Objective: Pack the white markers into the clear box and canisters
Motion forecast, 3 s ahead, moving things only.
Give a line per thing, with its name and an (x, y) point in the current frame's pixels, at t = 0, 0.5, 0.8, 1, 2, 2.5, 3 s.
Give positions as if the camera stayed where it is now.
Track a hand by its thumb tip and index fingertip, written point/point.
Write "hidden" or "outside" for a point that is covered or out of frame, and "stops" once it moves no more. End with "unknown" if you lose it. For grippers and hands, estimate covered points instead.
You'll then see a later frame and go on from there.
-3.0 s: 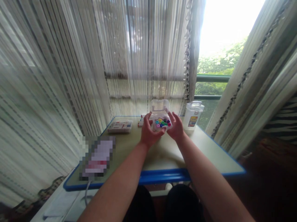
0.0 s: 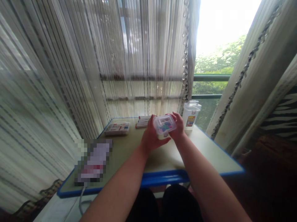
clear canister filled with markers: (164, 127) (158, 127) (155, 126) (154, 126) (156, 127) (158, 128) (159, 126)
left hand: (169, 140)/(153, 115) (161, 129)/(149, 113) (156, 125)/(145, 111) (156, 126)/(144, 111) (157, 125)/(146, 112) (158, 126)/(148, 112) (162, 136)/(156, 121)
right hand: (172, 113)/(168, 116) (167, 116)/(165, 108) (155, 127)/(163, 109) (155, 128)/(163, 109) (158, 121)/(161, 114) (159, 118)/(164, 115) (162, 116)/(166, 111)

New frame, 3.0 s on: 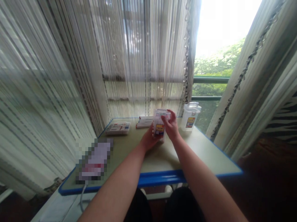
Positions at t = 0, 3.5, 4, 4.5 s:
clear canister filled with markers: (160, 126) (114, 114) stops
left hand: (163, 136)/(157, 121) (117, 128)/(115, 128) (113, 128)/(111, 130) (113, 118)/(115, 118)

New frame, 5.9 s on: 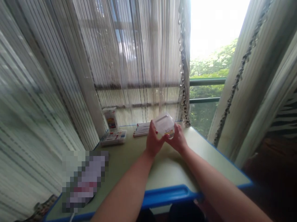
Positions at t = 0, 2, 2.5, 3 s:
empty clear canister with hinged lid: (165, 126) (163, 135) (167, 129) (163, 125)
right hand: (165, 135)/(173, 122) (161, 144)/(165, 127) unknown

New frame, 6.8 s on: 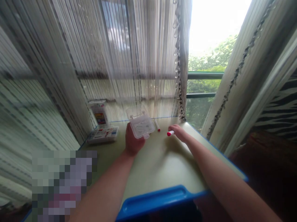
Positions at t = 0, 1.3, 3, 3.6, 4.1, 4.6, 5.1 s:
clear canister filled with markers: (100, 113) (100, 113) (100, 113) (98, 116) (100, 118) (95, 110) (135, 122)
empty clear canister with hinged lid: hidden (157, 134) (167, 128) stops
white marker with red cap: (172, 133) (173, 134) (111, 103) (112, 107) (112, 111) (105, 100) (148, 116)
right hand: (169, 127)/(171, 132) (176, 132)/(174, 132) (109, 110)/(109, 111) unknown

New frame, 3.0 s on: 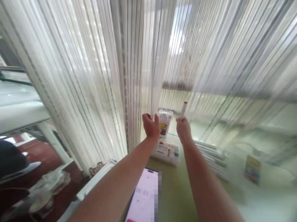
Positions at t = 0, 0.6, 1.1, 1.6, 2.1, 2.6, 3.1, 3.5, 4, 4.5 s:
clear canister filled with markers: (164, 123) (167, 122) (165, 123) (170, 117) (238, 162) (241, 184) (240, 188) (233, 188) (224, 182) (230, 188)
white marker with red cap: (183, 112) (181, 116) (179, 119) (185, 110) (288, 171) (285, 192) (292, 194) (284, 197) outside (240, 150)
left hand: (157, 114)/(154, 115) (166, 117)/(170, 114) (164, 113)/(160, 111) (171, 106)/(163, 106) (253, 155)/(226, 133) (268, 184)/(233, 148) (275, 176)/(239, 152) (244, 133)/(227, 142) (222, 127)/(218, 146) (230, 130)/(226, 148)

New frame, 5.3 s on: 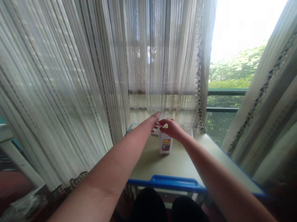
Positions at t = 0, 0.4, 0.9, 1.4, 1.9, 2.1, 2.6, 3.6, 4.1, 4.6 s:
clear canister filled with markers: (166, 141) (166, 142) (166, 139) (166, 139) (167, 139) (167, 139) (168, 139) (169, 136) (144, 119) (135, 119)
left hand: (160, 111)/(162, 120) (160, 111)/(161, 119) (163, 115)/(162, 120) (164, 123)/(166, 121) (169, 128)/(169, 123) (169, 139)/(170, 126) (170, 139)/(170, 126) unknown
right hand: (162, 128)/(159, 125) (161, 129)/(158, 130) (185, 127)/(182, 127) (173, 137)/(169, 138) (165, 143)/(166, 139) (166, 143)/(166, 140) (166, 143)/(167, 139) (167, 141)/(167, 138) (143, 120)/(146, 122) (136, 120)/(138, 121)

